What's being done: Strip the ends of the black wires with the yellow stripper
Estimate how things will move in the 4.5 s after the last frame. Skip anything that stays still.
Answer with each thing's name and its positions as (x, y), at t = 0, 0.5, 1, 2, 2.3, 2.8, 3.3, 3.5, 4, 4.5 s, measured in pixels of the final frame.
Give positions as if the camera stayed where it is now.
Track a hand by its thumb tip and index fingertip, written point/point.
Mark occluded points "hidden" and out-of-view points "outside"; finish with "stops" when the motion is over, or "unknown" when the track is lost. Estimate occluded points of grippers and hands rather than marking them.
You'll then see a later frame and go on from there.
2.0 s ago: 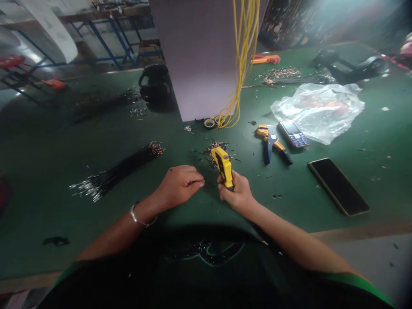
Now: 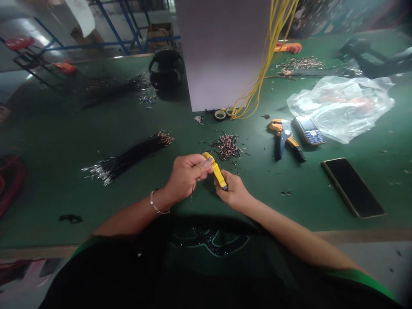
yellow and black wire stripper: (217, 171) (217, 171) (218, 171) (229, 162) (233, 158) (243, 151) (248, 149) (241, 152) (237, 155) (237, 156)
single short black wire: (192, 187) (193, 187) (193, 186) (184, 169) (187, 171) (188, 172) (182, 160) (177, 158) (180, 162) (188, 173)
left hand: (215, 162)/(212, 172) (213, 162)/(212, 171) (214, 162)/(212, 171) (194, 142)/(193, 151) (199, 149)/(198, 157) (203, 153)/(202, 161) (192, 144)/(192, 149) (187, 139)/(187, 144) (192, 142)/(192, 148) (200, 149)/(203, 153)
right hand: (220, 191)/(218, 186) (219, 190)/(218, 186) (219, 190)/(217, 186) (228, 185)/(219, 172) (233, 184)/(220, 166) (239, 175)/(231, 161) (241, 173)/(235, 158) (236, 178)/(228, 161) (233, 181)/(225, 162) (233, 182)/(224, 163)

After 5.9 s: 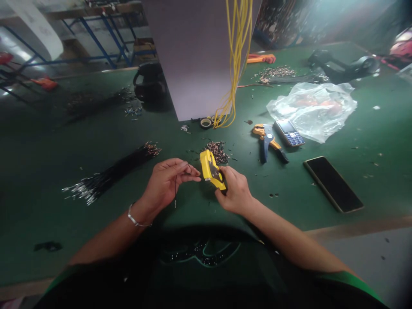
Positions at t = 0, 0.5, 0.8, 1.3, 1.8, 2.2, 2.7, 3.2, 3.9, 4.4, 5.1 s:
yellow and black wire stripper: (212, 171) (213, 172) (213, 172) (212, 170) (221, 167) (220, 168) (217, 173) (217, 177) (213, 180) stops
single short black wire: (176, 185) (176, 186) (176, 185) (176, 184) (176, 179) (162, 173) (161, 174) (162, 174) (163, 176) (163, 176) (163, 172)
left hand: (189, 164)/(190, 171) (190, 165)/(191, 171) (191, 165)/(191, 170) (192, 164)/(191, 171) (186, 158)/(186, 165) (171, 149)/(172, 156) (171, 150)/(172, 158) (173, 151)/(173, 160) (175, 153)/(174, 163) (175, 154)/(174, 162) (171, 148)/(171, 158)
right hand: (218, 189)/(214, 171) (219, 188)/(216, 178) (219, 188)/(217, 181) (218, 186)/(218, 182) (214, 186)/(214, 181) (220, 193)/(212, 180) (223, 201)/(208, 188) (225, 205)/(209, 193) (220, 209)/(207, 197) (218, 209)/(209, 200) (209, 203)/(213, 199)

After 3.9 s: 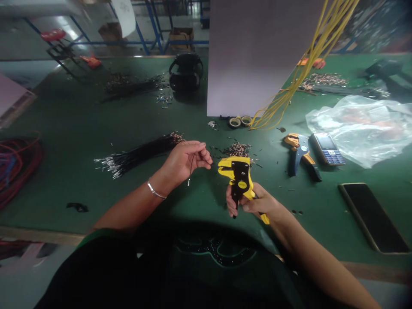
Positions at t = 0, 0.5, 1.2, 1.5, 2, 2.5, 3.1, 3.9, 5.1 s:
yellow and black wire stripper: (241, 181) (242, 182) (239, 181) (238, 179) (241, 178) (241, 179) (240, 178) (247, 172) (234, 183)
single short black wire: (192, 166) (191, 166) (193, 162) (192, 163) (192, 164) (192, 164) (192, 170) (195, 176) (190, 165)
left hand: (208, 146)/(205, 155) (207, 146)/(204, 154) (204, 140)/(203, 150) (206, 141)/(204, 151) (206, 141)/(205, 151) (204, 140)/(201, 151) (210, 147)/(202, 157) (220, 160)/(215, 170) (205, 141)/(202, 149)
right hand: (245, 211)/(231, 196) (242, 211)/(233, 199) (232, 203)/(235, 199) (231, 199)/(232, 196) (231, 199)/(234, 197) (234, 203)/(234, 200) (234, 203)/(234, 198) (243, 199)/(231, 177) (225, 209)/(214, 188)

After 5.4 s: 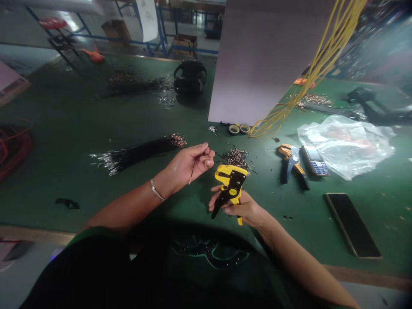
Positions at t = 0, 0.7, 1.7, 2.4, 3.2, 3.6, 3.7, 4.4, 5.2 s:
yellow and black wire stripper: (233, 187) (232, 190) (233, 192) (230, 191) (232, 189) (239, 182) (243, 183) (250, 175) (263, 176)
single short black wire: (194, 166) (195, 169) (196, 170) (194, 170) (196, 170) (192, 168) (195, 167) (200, 172) (211, 183)
left hand: (208, 146)/(206, 152) (211, 149)/(209, 155) (212, 151)/(210, 158) (213, 151)/(208, 159) (213, 152)/(208, 160) (210, 148)/(207, 156) (210, 147)/(207, 155) (214, 151)/(214, 159) (226, 167)/(226, 174)
right hand: (224, 213)/(213, 192) (225, 212)/(218, 201) (218, 210)/(221, 208) (218, 206)/(223, 208) (218, 202)/(223, 203) (226, 196)/(230, 197) (226, 196)/(230, 195) (238, 196)/(233, 179) (239, 187)/(244, 180)

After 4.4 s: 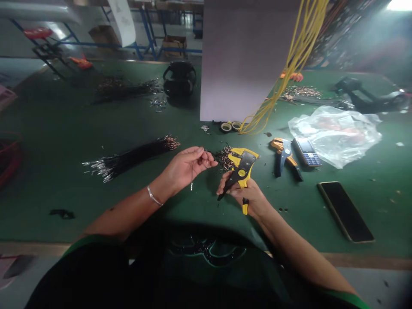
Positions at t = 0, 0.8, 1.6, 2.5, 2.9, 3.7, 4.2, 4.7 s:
yellow and black wire stripper: (242, 172) (255, 172) (245, 171) (235, 171) (229, 175) (230, 175) (231, 173) (238, 174)
single short black wire: (192, 173) (204, 183) (199, 176) (205, 180) (204, 181) (203, 181) (202, 182) (192, 172)
left hand: (205, 150)/(205, 158) (218, 165)/(218, 173) (212, 157)/(215, 164) (213, 160)/(216, 166) (212, 160)/(212, 164) (214, 161)/(216, 165) (214, 160)/(216, 167) (204, 150)/(207, 157)
right hand: (232, 193)/(226, 177) (232, 184)/(237, 177) (230, 189)/(230, 172) (233, 188)/(233, 170) (234, 189)/(234, 170) (233, 189)/(233, 178) (233, 186)/(233, 183) (229, 193)/(226, 182)

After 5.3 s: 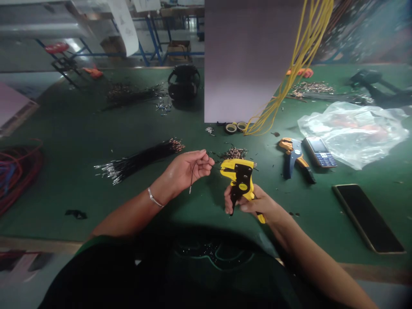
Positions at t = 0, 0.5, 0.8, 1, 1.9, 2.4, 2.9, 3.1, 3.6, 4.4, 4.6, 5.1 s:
yellow and black wire stripper: (241, 182) (245, 177) (243, 176) (245, 176) (232, 182) (230, 181) (231, 182) (231, 182) (230, 182) (234, 180) (232, 182) (228, 183)
single short black wire: (192, 174) (196, 178) (205, 180) (205, 181) (215, 190) (213, 189) (213, 192) (211, 191) (210, 191) (211, 185) (209, 184) (207, 184)
left hand: (207, 152)/(207, 159) (210, 156)/(213, 164) (218, 166)/(221, 172) (220, 167)/(223, 174) (223, 173)/(224, 176) (225, 172)/(224, 177) (225, 172)/(227, 179) (226, 172)/(226, 181) (227, 173)/(224, 182) (226, 170)/(227, 181) (223, 166)/(222, 180) (221, 163)/(219, 177)
right hand: (243, 211)/(227, 196) (241, 203)/(229, 186) (235, 199)/(229, 183) (235, 198)/(230, 182) (236, 198)/(234, 186) (235, 198)/(234, 182) (237, 197)/(235, 188) (237, 197)/(236, 190) (237, 197)/(237, 194) (229, 200)/(229, 193) (227, 203)/(227, 195) (222, 202)/(221, 199)

